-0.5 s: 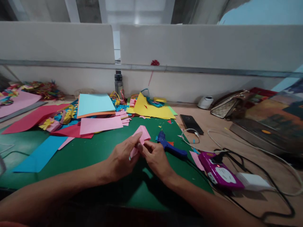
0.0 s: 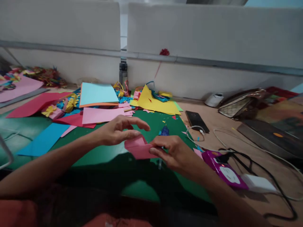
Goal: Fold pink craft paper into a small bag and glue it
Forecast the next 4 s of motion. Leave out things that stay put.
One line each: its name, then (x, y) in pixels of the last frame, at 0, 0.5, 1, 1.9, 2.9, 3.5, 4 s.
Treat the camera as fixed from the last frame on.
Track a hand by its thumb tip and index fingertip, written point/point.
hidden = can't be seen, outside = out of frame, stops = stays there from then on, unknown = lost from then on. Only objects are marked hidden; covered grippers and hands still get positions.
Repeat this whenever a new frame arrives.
folded pink paper bag: (139, 148) (136, 164) (134, 162) (136, 161) (137, 165) (136, 169) (140, 160)
left hand: (140, 134)/(148, 132) (142, 153)/(135, 157) (141, 153)/(133, 157) (138, 151)/(132, 155) (135, 148)/(137, 152) (137, 155)/(136, 154) (138, 142)/(145, 143)
right hand: (150, 148)/(153, 156) (146, 155)/(149, 157) (142, 155)/(148, 159) (150, 156)/(149, 163) (143, 156)/(149, 160) (140, 160)/(141, 163) (142, 155)/(144, 158)

